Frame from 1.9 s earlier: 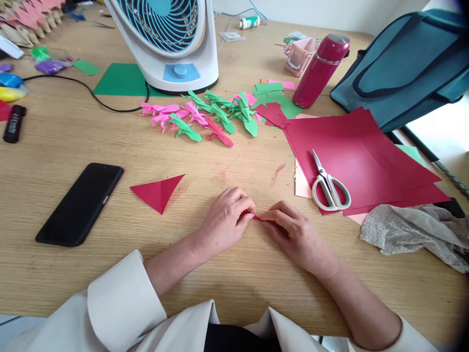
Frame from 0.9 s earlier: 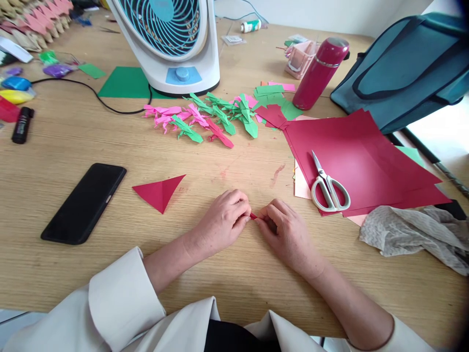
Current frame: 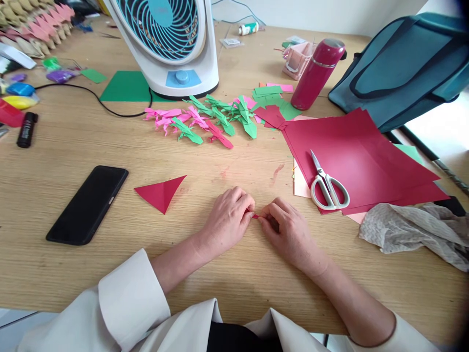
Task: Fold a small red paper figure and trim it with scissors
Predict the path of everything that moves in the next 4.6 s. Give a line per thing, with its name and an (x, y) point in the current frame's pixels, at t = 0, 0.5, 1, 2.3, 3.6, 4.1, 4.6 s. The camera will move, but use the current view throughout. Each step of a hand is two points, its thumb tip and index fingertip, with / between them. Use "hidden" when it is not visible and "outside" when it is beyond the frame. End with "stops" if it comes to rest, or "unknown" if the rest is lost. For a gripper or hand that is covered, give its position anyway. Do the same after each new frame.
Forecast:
left hand: (249, 212)/(251, 214) (252, 212)/(251, 215) (254, 213)/(252, 214) (262, 215)/(250, 214) (259, 204)/(251, 209) (256, 208)/(248, 211) (262, 212)/(247, 212)
right hand: (265, 218)/(264, 224) (269, 232)/(253, 224) (277, 228)/(261, 224) (280, 223)/(265, 221) (248, 218)/(248, 220) (247, 216)/(251, 221) (247, 216)/(247, 221)

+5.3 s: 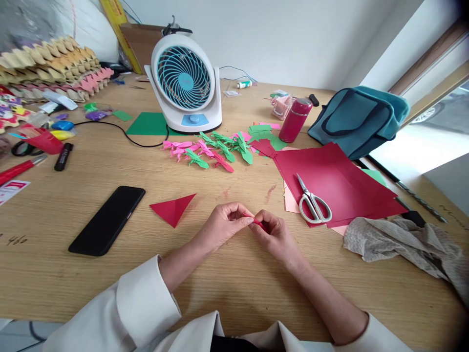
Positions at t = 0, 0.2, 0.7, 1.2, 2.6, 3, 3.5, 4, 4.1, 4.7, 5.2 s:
small folded red paper figure: (257, 223) (256, 223) (254, 222) (253, 220) (252, 224) (253, 217) (256, 221) (258, 220) (258, 218) (257, 218) (255, 210)
left hand: (257, 220)/(252, 221) (254, 219)/(251, 221) (255, 219)/(251, 221) (251, 213)/(247, 217) (251, 218)/(249, 222) (248, 209)/(247, 215) (250, 215)/(246, 220) (250, 214)/(244, 221) (250, 212)/(244, 220) (248, 211)/(239, 219) (244, 209)/(240, 216)
right hand: (250, 222)/(255, 231) (248, 224)/(251, 230) (254, 219)/(255, 228) (254, 216)/(255, 220) (253, 218)/(255, 225) (257, 213)/(258, 220) (249, 223)/(252, 224) (251, 220)/(259, 227) (252, 220)/(259, 227) (251, 221)/(258, 227) (266, 208)/(267, 211)

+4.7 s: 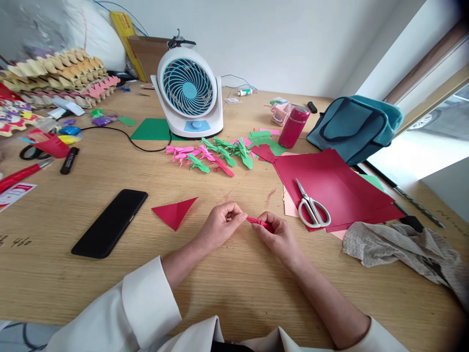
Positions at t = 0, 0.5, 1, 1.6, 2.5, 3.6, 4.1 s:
small folded red paper figure: (256, 222) (255, 214) (253, 224) (251, 224) (249, 223) (249, 216) (245, 216)
left hand: (248, 215)/(239, 223) (244, 212)/(240, 220) (254, 223)/(248, 228) (257, 226)/(244, 228) (256, 225)/(249, 227) (253, 219)/(248, 224) (248, 219)/(244, 225)
right hand: (251, 224)/(258, 231) (266, 211)/(267, 215) (258, 221)/(259, 221) (254, 225)/(255, 229) (250, 226)/(254, 231) (250, 225)/(256, 234) (249, 229)/(254, 236)

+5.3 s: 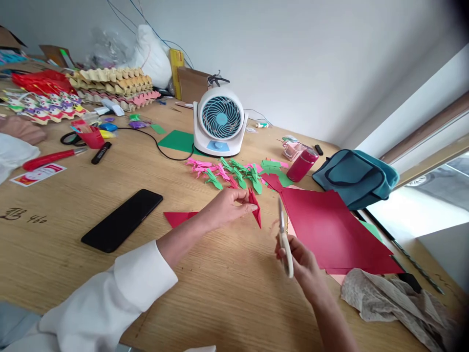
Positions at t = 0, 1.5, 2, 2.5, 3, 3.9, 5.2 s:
white-handled scissors: (284, 240) (269, 256) stops
right hand: (281, 248)/(278, 244) (263, 264)/(261, 271) (262, 262)/(263, 272) (262, 262)/(264, 273) (261, 263)/(263, 273) (262, 262)/(263, 272) (261, 261)/(267, 274)

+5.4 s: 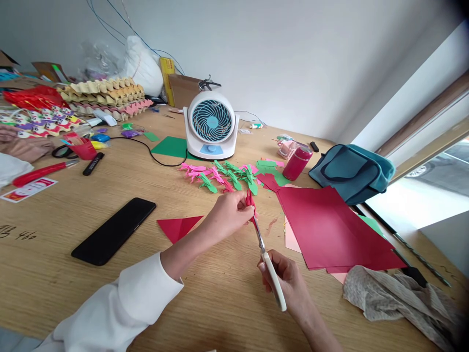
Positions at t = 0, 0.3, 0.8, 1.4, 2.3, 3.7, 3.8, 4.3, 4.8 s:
small folded red paper figure: (251, 207) (251, 208) (251, 207) (252, 207) (252, 206) (228, 218) (230, 223) (236, 234) (232, 225)
white-handled scissors: (265, 255) (267, 255) (267, 255) (267, 255) (269, 254) (296, 238) (302, 233) (315, 233) (318, 236)
left hand: (254, 210)/(253, 211) (254, 209)/(253, 211) (256, 209)/(254, 210) (256, 208)/(253, 210) (255, 206)/(254, 208) (236, 214)/(228, 216) (237, 219)/(230, 221) (243, 232)/(238, 232) (238, 225)/(233, 226)
right hand: (256, 264)/(264, 277) (255, 265)/(263, 275) (258, 263)/(265, 277) (257, 263)/(266, 276) (256, 263)/(264, 274) (289, 242)/(292, 247) (298, 239)/(298, 241) (316, 239)/(319, 236) (321, 241)/(327, 240)

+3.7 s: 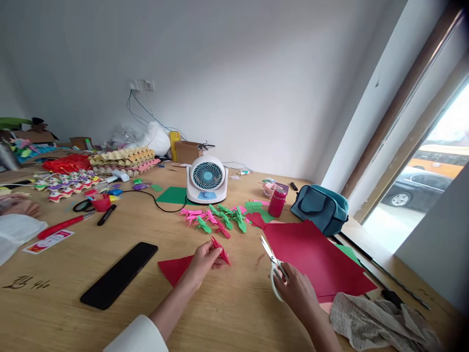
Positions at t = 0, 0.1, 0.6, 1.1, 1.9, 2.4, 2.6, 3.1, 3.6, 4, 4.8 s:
small folded red paper figure: (221, 251) (223, 256) (227, 265) (224, 257) (231, 268) (240, 280) (239, 277) (239, 280) stops
white-handled scissors: (276, 264) (282, 260) (298, 263) (302, 265) (298, 267) stops
left hand: (226, 246)/(221, 250) (228, 251)/(223, 254) (232, 261)/(229, 264) (228, 256)/(225, 259) (235, 265)/(232, 268) (243, 279)/(241, 282) (243, 282)/(240, 285) (243, 278)/(240, 282) (240, 271)/(238, 280) (239, 267)/(241, 277) (241, 272)/(236, 280)
right hand: (275, 273)/(279, 277) (283, 270)/(285, 272) (301, 269)/(306, 267) (306, 271)/(312, 270) (255, 282)/(250, 277) (248, 284)/(244, 286) (241, 284)/(242, 292) (239, 287)/(240, 294) (239, 287)/(242, 300) (240, 286)/(243, 299) (248, 292)/(241, 286)

